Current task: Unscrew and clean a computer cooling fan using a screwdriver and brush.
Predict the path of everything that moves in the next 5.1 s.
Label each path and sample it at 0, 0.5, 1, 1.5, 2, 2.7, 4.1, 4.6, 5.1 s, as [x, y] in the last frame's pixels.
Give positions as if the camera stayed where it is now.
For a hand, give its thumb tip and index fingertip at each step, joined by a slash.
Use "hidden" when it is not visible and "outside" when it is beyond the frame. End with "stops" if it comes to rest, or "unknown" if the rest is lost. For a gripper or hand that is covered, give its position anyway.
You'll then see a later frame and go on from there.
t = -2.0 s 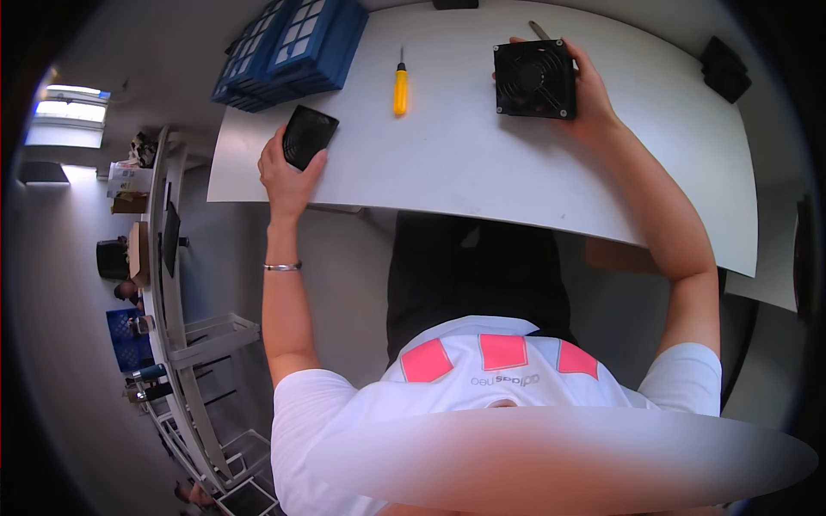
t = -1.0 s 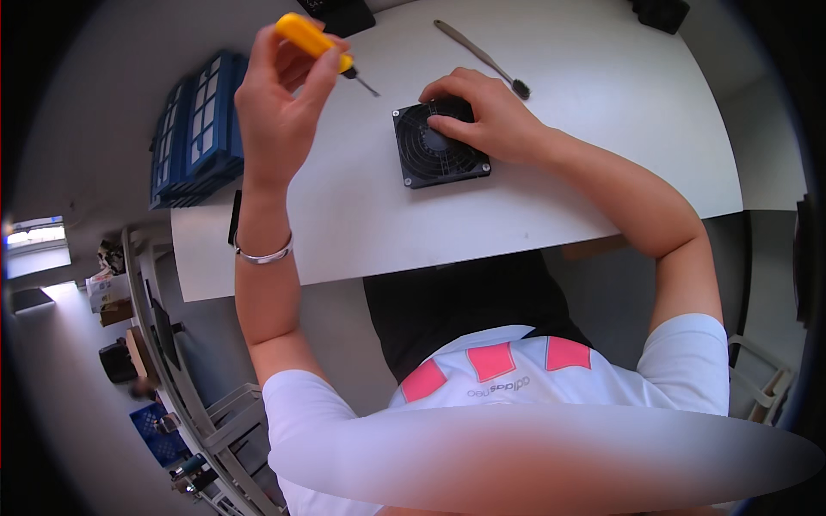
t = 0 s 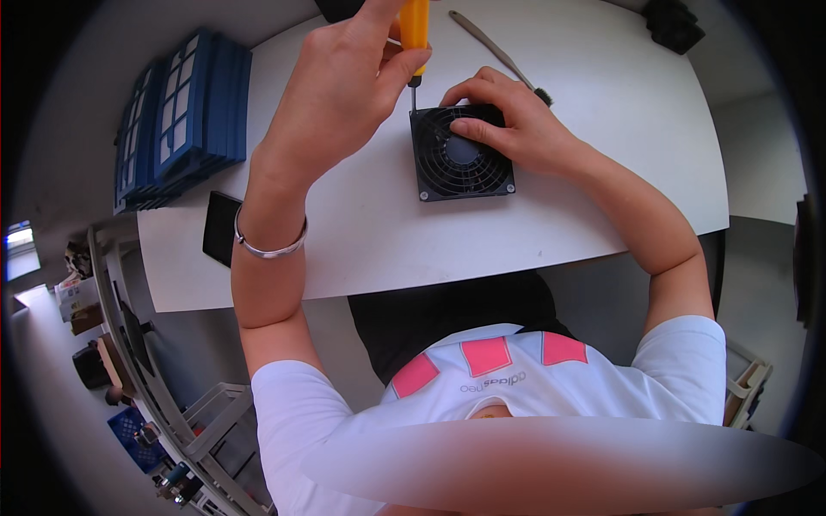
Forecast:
black cooling fan with wire grille: [462, 152] [462, 153] [457, 165] stops
yellow-handled screwdriver: [414, 43] [407, 37] [423, 62] [433, 80] [431, 86] [433, 96] [462, 49] [480, 52] [374, 43]
left hand: [423, 47]/outside [420, 39]/outside [470, 71]/[443, 28] [447, 73]/[428, 62] [434, 81]/[426, 72] [441, 104]/[437, 85] [463, 64]/[451, 52] [472, 66]/[471, 48] [393, 59]/[366, 33]
right hand: [454, 129]/[448, 107] [453, 130]/[448, 105] [466, 93]/[449, 89] [452, 94]/[445, 90] [451, 98]/[447, 94] [449, 119]/[449, 106] [554, 4]/[523, 9] [522, 32]/[460, 39] [451, 153]/[437, 91]

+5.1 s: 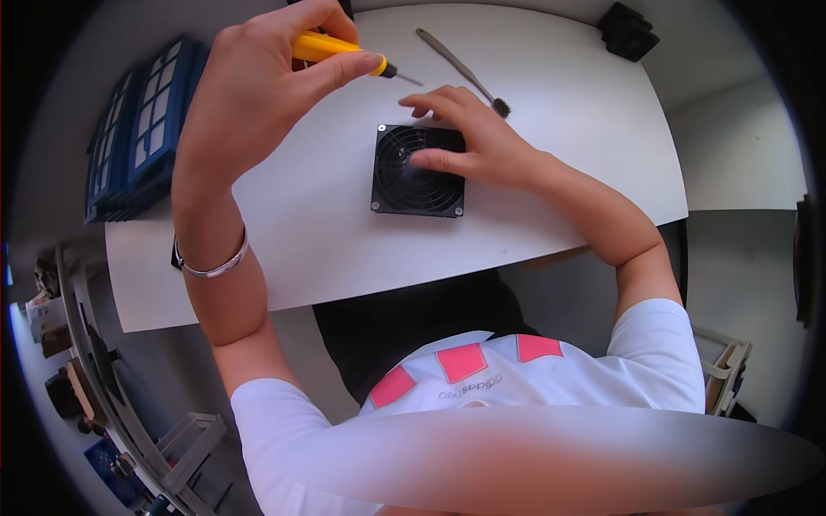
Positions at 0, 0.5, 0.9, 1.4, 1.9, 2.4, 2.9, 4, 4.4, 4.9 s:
black cooling fan with wire grille: [418, 170] [419, 170] [419, 171] [422, 168] [404, 179] [388, 177] [397, 176] [388, 181] [386, 180] [397, 172]
yellow-handled screwdriver: [348, 55] [339, 85] [360, 79] [363, 82] [366, 84] [370, 87] hidden hidden [356, 101] [383, 79]
left hand: [369, 67]/[345, 43] [359, 100]/[330, 80] [381, 86]/[375, 42] [424, 78]/[415, 63] [429, 74]/[423, 56] [387, 59]/[390, 64] [399, 48]/[387, 43] [372, 39]/[364, 40] [366, 62]/[369, 49] [403, 33]/[391, 35]
right hand: [416, 160]/[403, 103] [413, 175]/[405, 128] [418, 173]/[406, 125] [422, 167]/[411, 121] [403, 122]/[394, 96] [391, 95]/[372, 107] [404, 90]/[384, 69] [398, 90]/[374, 81] [389, 93]/[369, 88] [427, 61]/[397, 53]

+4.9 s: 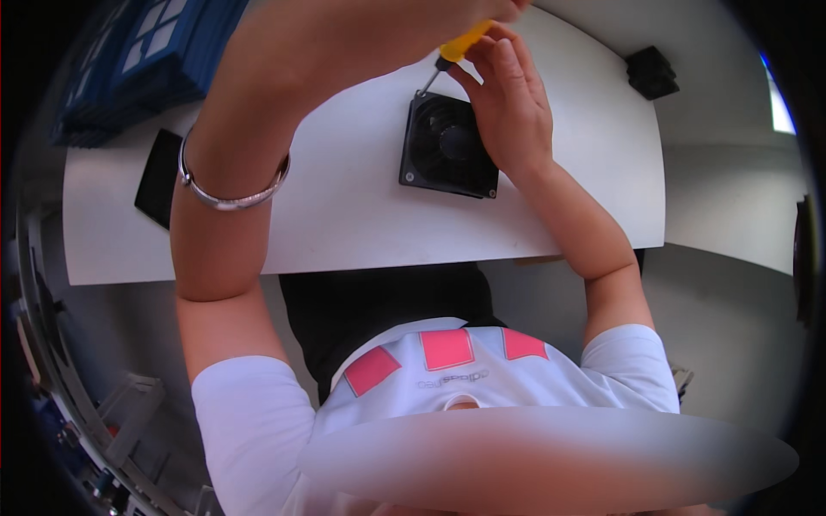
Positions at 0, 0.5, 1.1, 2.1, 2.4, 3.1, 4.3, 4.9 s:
black cooling fan with wire grille: [449, 144] [458, 195] [462, 177] [469, 175] [465, 176] [463, 174] [457, 177] [452, 175]
yellow-handled screwdriver: [462, 44] [429, 91] [433, 82] [463, 107] [460, 116] [463, 95] hidden hidden
left hand: [509, 10]/[484, 5] [461, 58]/[428, 39] [441, 65]/[440, 36] [467, 93]/[478, 67] [496, 79]/[459, 58] [434, 59]/[443, 39] [416, 95]/[426, 88] [422, 73]/[416, 62]
right hand: [504, 43]/[467, 24] [454, 60]/[421, 52] [461, 56]/[425, 55] [473, 60]/[436, 63] [447, 120]/[436, 90] [427, 115]/[427, 100] [424, 119]/[441, 93] [414, 107]/[417, 71]

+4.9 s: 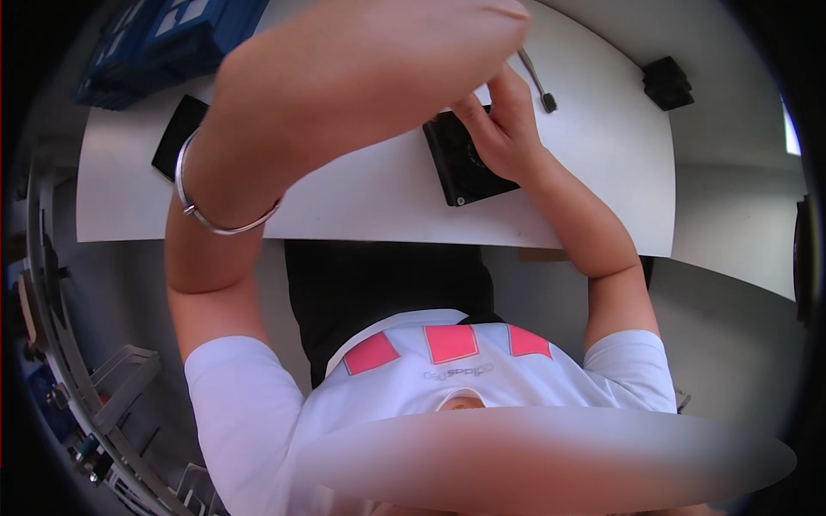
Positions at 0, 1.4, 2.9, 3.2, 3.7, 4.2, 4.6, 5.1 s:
black cooling fan with wire grille: [469, 156] [378, 191] [375, 199] [379, 201] [371, 208] [373, 205] [370, 200] [374, 198]
left hand: [447, 53]/[443, 44] [311, 123]/[313, 120] [299, 144]/[278, 144] [338, 138]/[314, 123] [326, 154]/[307, 141] [350, 146]/[343, 124] [317, 133]/[296, 125] [342, 132]/[337, 115]
right hand: [437, 88]/[443, 54] [384, 230]/[371, 135] [392, 242]/[371, 159] [398, 247]/[375, 159] [396, 267]/[372, 168] [397, 274]/[378, 160] [393, 270]/[376, 161] [393, 259]/[381, 156]

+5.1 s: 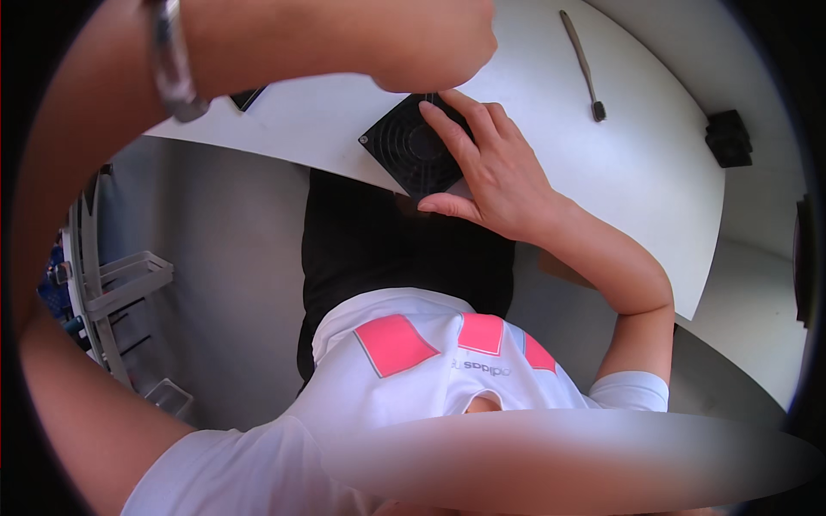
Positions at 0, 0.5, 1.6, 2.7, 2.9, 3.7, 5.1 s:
black cooling fan with wire grille: [418, 143] [416, 141] [414, 140] [433, 133] stops
yellow-handled screwdriver: hidden [428, 78] hidden [335, 63] [346, 70] hidden [381, 85]
left hand: [403, 70]/[403, 58] [410, 48]/[415, 40] [412, 71]/[414, 54] [323, 75]/[315, 60] [348, 76]/[341, 61] [352, 77]/[345, 66] [355, 63]/[364, 52]
right hand: [421, 208]/[434, 108] [423, 206]/[432, 107] [421, 197]/[433, 104] [433, 179]/[454, 79] [433, 180]/[453, 79] [435, 183]/[453, 85] [436, 182]/[464, 87]

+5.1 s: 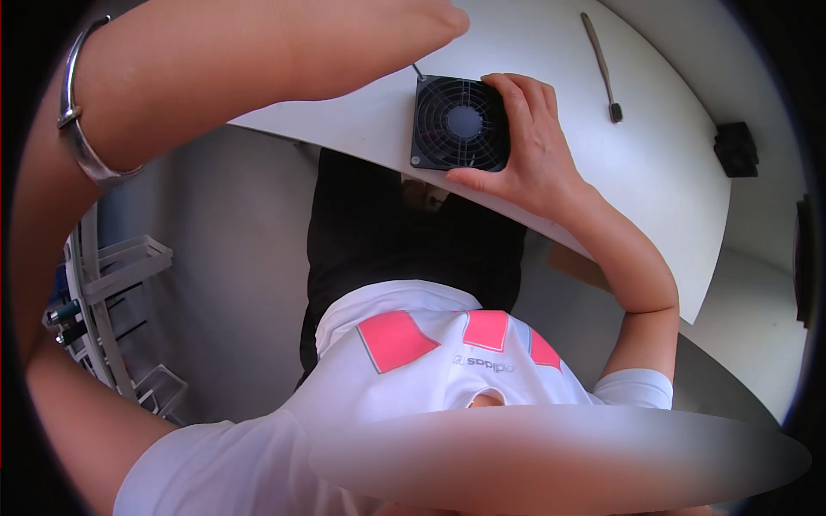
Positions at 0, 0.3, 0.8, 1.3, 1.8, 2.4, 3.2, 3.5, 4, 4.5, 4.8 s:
black cooling fan with wire grille: [461, 123] [461, 122] [462, 122] [462, 122] [465, 120] [466, 119] [474, 106] [480, 97] [473, 125] stops
yellow-handled screwdriver: [416, 67] [414, 70] [410, 75] [418, 59] [409, 60] [410, 50] [436, 54] [422, 53] [396, 53] [382, 82] [391, 90]
left hand: [392, 43]/[400, 33] [425, 47]/[416, 36] [365, 56]/[357, 57] [420, 37]/[410, 23] [406, 38]/[394, 33] [417, 32]/[400, 29] [396, 52]/[383, 49] [410, 107]/[385, 97] [386, 64]/[374, 52] [377, 91]/[375, 75] [379, 91]/[376, 76]
right hand: [457, 171]/[491, 79] [455, 171]/[490, 77] [457, 172]/[491, 76] [457, 173]/[491, 77] [457, 170]/[495, 77] [457, 169]/[496, 78] [466, 151]/[506, 67] [474, 124]/[512, 60] [502, 103]/[518, 49] [468, 172]/[459, 88] [464, 195]/[462, 84]

